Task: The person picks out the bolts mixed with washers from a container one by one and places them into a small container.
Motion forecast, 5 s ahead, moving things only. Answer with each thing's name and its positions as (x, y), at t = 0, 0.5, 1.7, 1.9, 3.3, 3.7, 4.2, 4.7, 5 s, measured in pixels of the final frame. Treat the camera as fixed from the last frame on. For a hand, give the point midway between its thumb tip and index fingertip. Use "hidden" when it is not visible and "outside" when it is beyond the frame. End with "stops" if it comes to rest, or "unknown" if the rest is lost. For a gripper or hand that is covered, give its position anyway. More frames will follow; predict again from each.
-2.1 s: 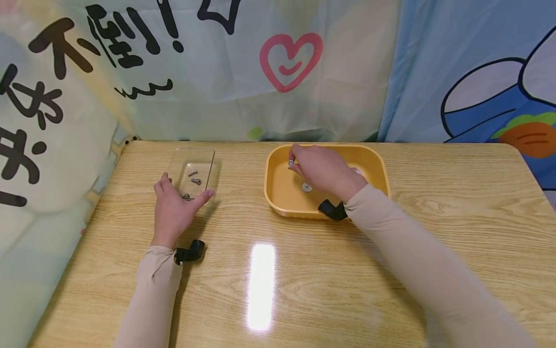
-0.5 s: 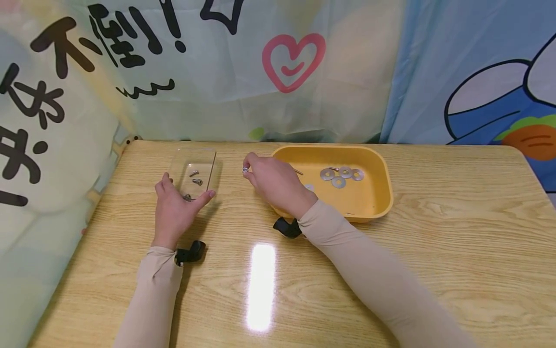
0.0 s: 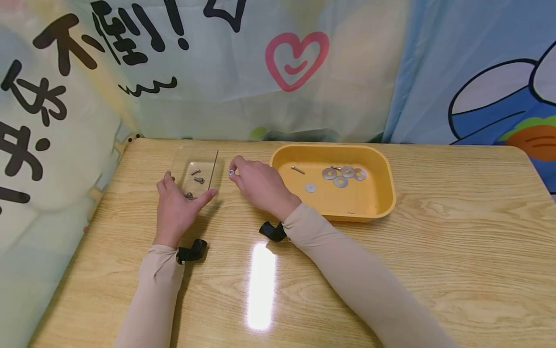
thick silver bolt: (232, 173) (214, 170) (204, 175) (207, 175) (202, 188) stops
right hand: (253, 174) (236, 173) (226, 176) (228, 176) (234, 176) (247, 175) (266, 171) (289, 161) (301, 156)

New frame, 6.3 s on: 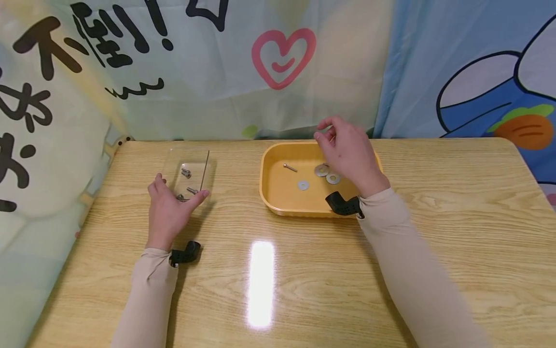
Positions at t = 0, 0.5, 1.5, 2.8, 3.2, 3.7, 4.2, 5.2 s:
small thin bolt: (327, 165) (327, 165) hidden hidden hidden (322, 165) (319, 162) (293, 164)
right hand: (333, 135) (336, 142) (339, 172) (346, 176) (344, 173) (342, 172) (339, 165) (315, 167)

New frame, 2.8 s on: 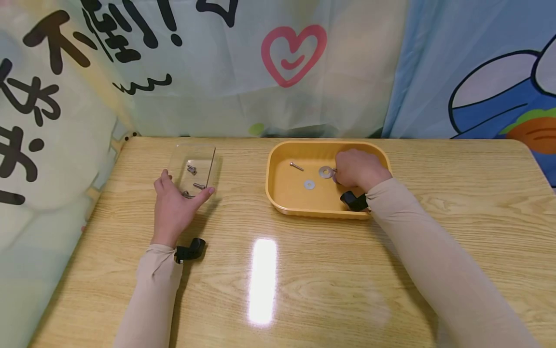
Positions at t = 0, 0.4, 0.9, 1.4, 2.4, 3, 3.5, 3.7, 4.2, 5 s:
small thin bolt: hidden hidden (330, 165) (326, 162) (300, 163) (284, 165) (269, 168) (262, 168) (249, 170) (225, 170)
right hand: (353, 176) (352, 173) (349, 171) (346, 164) (322, 166) (306, 167) (291, 169) (285, 169) (273, 171) (249, 171)

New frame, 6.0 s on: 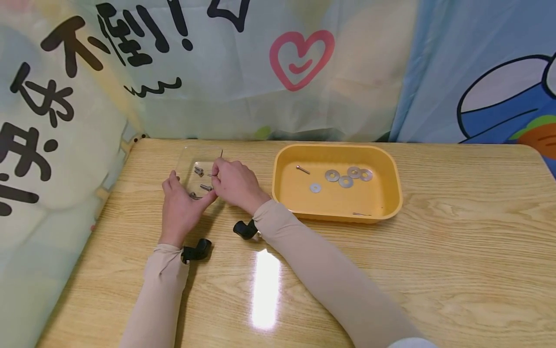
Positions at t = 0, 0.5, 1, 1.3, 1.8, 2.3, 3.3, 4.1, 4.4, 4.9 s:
right hand: (237, 176) (234, 177) (234, 176) (237, 175) (245, 173) (260, 172) (287, 161) (305, 153) (312, 147) (314, 153)

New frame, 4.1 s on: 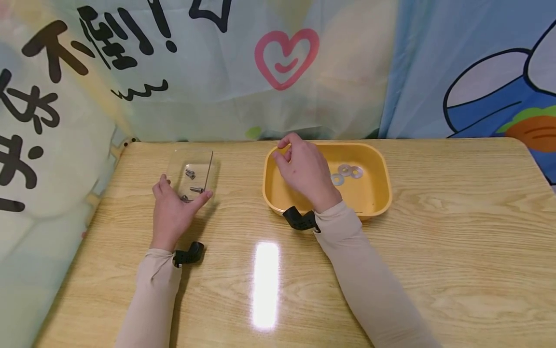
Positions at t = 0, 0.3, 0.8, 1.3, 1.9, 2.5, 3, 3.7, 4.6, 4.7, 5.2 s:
right hand: (294, 152) (301, 146) (304, 152) (302, 161) (307, 170) (314, 173) (316, 175) (311, 165) (298, 155) (296, 155) (282, 159)

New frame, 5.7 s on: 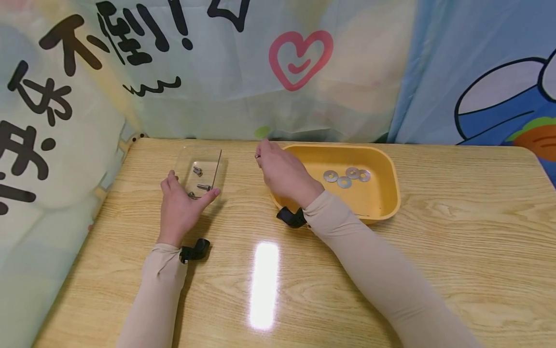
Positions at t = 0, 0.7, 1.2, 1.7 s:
long slim silver bolt: (257, 158) (232, 163) (217, 165) hidden
right hand: (278, 160) (255, 166) (240, 168) unknown

